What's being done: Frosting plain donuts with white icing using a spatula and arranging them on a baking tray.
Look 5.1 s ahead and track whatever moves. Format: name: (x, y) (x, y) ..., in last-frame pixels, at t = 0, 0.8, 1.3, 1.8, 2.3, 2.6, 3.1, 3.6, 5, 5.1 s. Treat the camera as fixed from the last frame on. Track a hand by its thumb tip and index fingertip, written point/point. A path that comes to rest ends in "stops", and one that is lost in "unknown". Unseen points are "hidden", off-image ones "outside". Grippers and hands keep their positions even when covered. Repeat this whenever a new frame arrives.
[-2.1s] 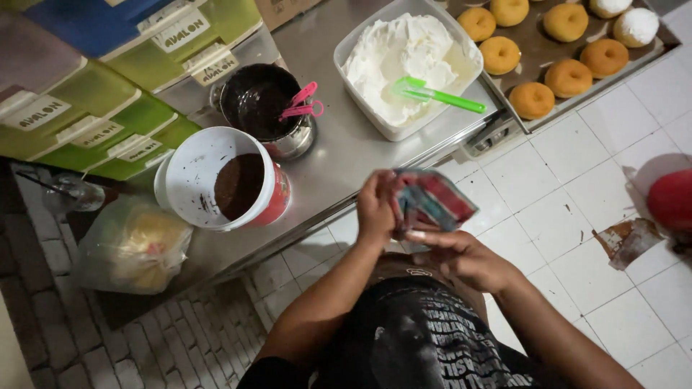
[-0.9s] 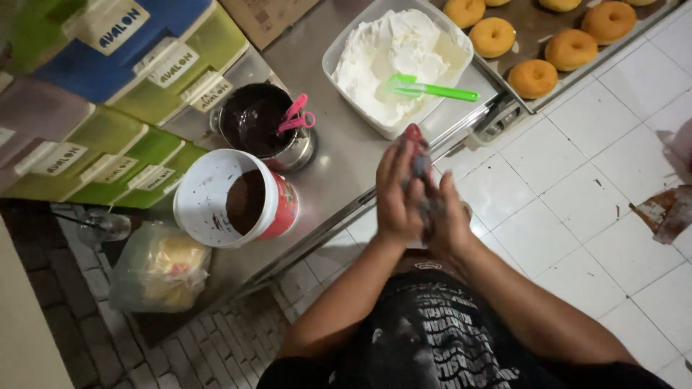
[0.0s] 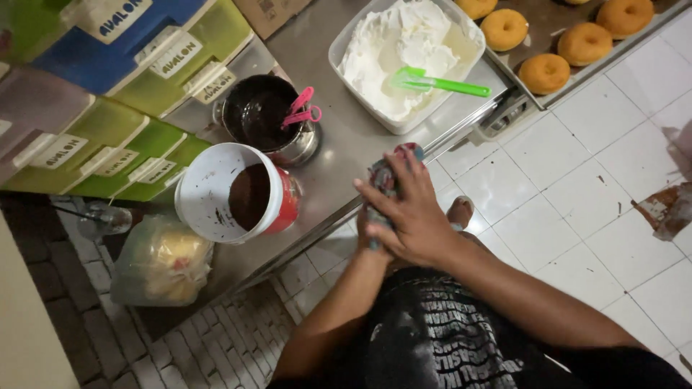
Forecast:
red and blue plaid cloth: (387, 184) (362, 160) (350, 151) (348, 170) stops
green spatula: (440, 84) (440, 84) (440, 84) (440, 84) (440, 84) (440, 84) (440, 84) (442, 91) (425, 81) (426, 86)
golden yellow donut: outside outside outside outside outside outside (476, 121) (384, 182) (347, 173) (351, 170)
left hand: (363, 226)/(358, 190) (327, 213)/(353, 186) (333, 220)/(351, 209) (389, 175)/(400, 182) (440, 115)/(463, 110) (449, 112)/(471, 107) (430, 110)/(474, 89) (349, 196)/(360, 163) (311, 186)/(327, 152) (315, 183)/(330, 150)
right hand: (376, 230)/(363, 200) (354, 169)/(353, 159) (332, 183)/(327, 170) (534, 70)/(511, 34) (584, 16)/outside outside (593, 17)/outside (492, 132)/(452, 105) (451, 67)/(449, 71) (446, 77)/(444, 76)

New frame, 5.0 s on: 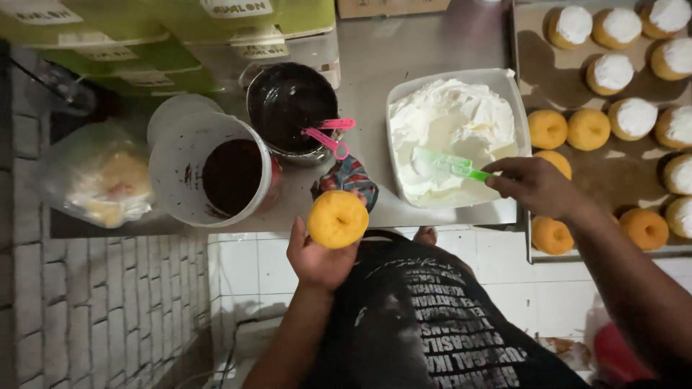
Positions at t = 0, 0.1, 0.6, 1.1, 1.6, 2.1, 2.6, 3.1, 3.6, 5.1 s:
green spatula: (460, 170) (457, 174) (451, 175) (486, 162) (463, 165) (563, 170) (468, 172) (505, 126) (442, 171) (465, 134)
golden yellow donut: (337, 219) (344, 218) (366, 212) (407, 157) (420, 139) (408, 140) (427, 164) (427, 171) (401, 159) (397, 171)
left hand: (297, 217)/(331, 188) (302, 213)/(336, 186) (332, 213)/(364, 185) (368, 151)/(410, 129) (381, 136)/(419, 119) (367, 135)/(393, 106) (389, 148)/(431, 135) (387, 155)/(433, 139) (360, 152)/(395, 132) (353, 163)/(389, 136)
right hand: (490, 179)/(486, 177) (480, 184)/(478, 176) (476, 179)/(464, 176) (524, 207)/(521, 180) (496, 213)/(489, 186) (583, 213)/(587, 185) (514, 196)/(501, 185) (547, 168)/(538, 147) (489, 197)/(474, 186) (501, 174)/(492, 149)

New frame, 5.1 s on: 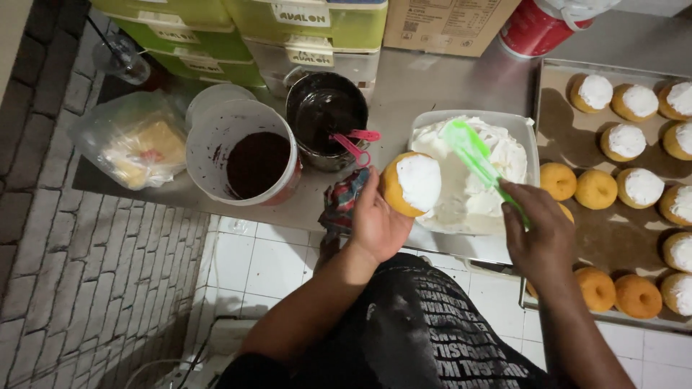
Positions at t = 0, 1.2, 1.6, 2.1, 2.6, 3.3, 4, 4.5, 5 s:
green spatula: (480, 164) (423, 208) (485, 173) (476, 166) (494, 184) (473, 202) (498, 198) (472, 203) (470, 200)
golden yellow donut: (411, 185) (408, 170) (406, 174) (413, 191) (419, 198) (423, 179) (428, 172) (433, 171) (426, 171)
left hand: (373, 169)/(410, 152) (334, 169)/(402, 144) (334, 173)/(403, 145) (337, 175)/(416, 146) (360, 173)/(428, 161) (395, 170)/(419, 158) (401, 159)/(428, 147) (403, 162)/(432, 151) (393, 162)/(421, 150)
right hand: (507, 207)/(502, 182) (470, 242)/(457, 226) (503, 210)/(499, 192) (495, 207)/(494, 190) (513, 222)/(511, 202) (498, 246)/(496, 229) (516, 240)/(518, 222) (499, 244)/(494, 226) (497, 242)/(493, 226)

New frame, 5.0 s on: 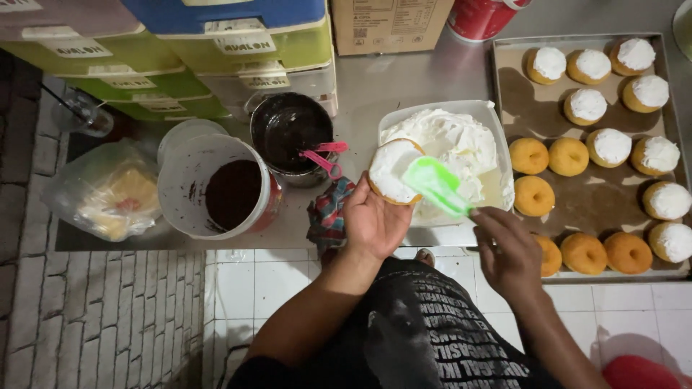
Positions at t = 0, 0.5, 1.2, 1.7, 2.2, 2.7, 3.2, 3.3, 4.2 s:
green spatula: (446, 192) (439, 182) (450, 172) (440, 188) (490, 173) (477, 197) stops
golden yellow donut: (398, 172) (397, 173) (398, 176) (392, 170) (384, 167) (445, 211) (515, 244) (540, 250) (599, 198)
left hand: (365, 169)/(389, 152) (361, 168)/(388, 148) (359, 166)/(387, 148) (357, 165)/(382, 145) (348, 166)/(371, 146) (418, 195)/(442, 173) (482, 226)/(488, 195) (498, 229)/(504, 196) (508, 231)/(507, 210)
right hand: (479, 228)/(471, 214) (472, 217)/(464, 203) (475, 209)/(472, 190) (469, 226)/(465, 210) (502, 212)/(505, 193) (526, 222)/(483, 195) (576, 247)/(530, 224) (594, 251)/(554, 236) (637, 190)/(616, 192)

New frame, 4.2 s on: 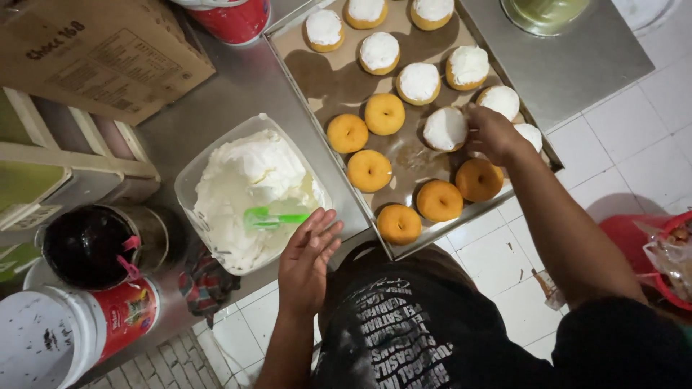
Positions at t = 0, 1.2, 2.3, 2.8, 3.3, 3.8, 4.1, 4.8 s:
green spatula: (281, 218) (281, 218) (244, 224) (255, 232) (249, 223) (250, 244) (281, 215) (212, 218)
darker orange-brown donut: (479, 179) (424, 221) (131, 349) (172, 317) (199, 241) (202, 233) (189, 241) (172, 259)
left hand: (318, 239)/(319, 212) (300, 227)/(332, 213) (82, 357)/(136, 323) (142, 326)/(157, 304) (168, 247)/(198, 220) (166, 244)/(197, 216) (153, 252)/(182, 224) (134, 270)/(166, 233)
right hand: (469, 106)/(460, 112) (450, 216)/(427, 196) (260, 230)/(265, 215) (269, 234)/(281, 227) (314, 248)/(275, 232) (311, 257)/(284, 253) (333, 238)/(311, 233) (265, 241)/(234, 235)

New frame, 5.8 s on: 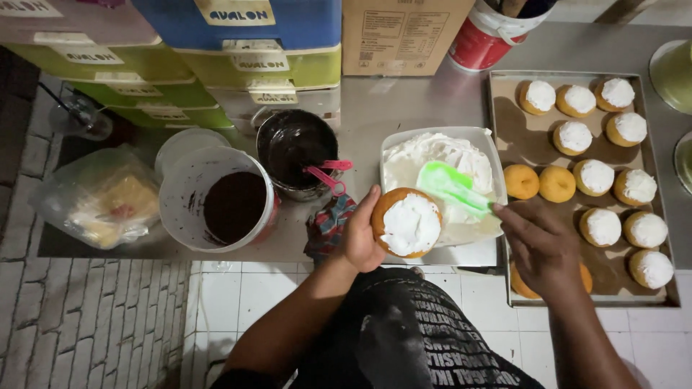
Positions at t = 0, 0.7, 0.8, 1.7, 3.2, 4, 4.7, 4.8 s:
green spatula: (463, 194) (458, 194) (447, 199) (405, 223) (455, 173) (399, 228) (433, 230) (433, 230)
darker orange-brown donut: (407, 223) (407, 212) (408, 199) (399, 170) (405, 202) (402, 182) (361, 181) (361, 183)
left hand: (374, 188)/(416, 190) (373, 184)/(412, 183) (369, 181)/(411, 173) (333, 177)/(390, 150) (344, 181)/(409, 171) (333, 178)/(394, 155) (329, 182)/(351, 165) (328, 183)/(350, 167)
right hand: (506, 223)/(496, 208) (501, 234)/(495, 211) (491, 235)/(480, 216) (451, 248)/(434, 237) (500, 210)/(487, 188) (448, 241)/(430, 233) (457, 240)/(449, 228) (460, 239)/(450, 229)

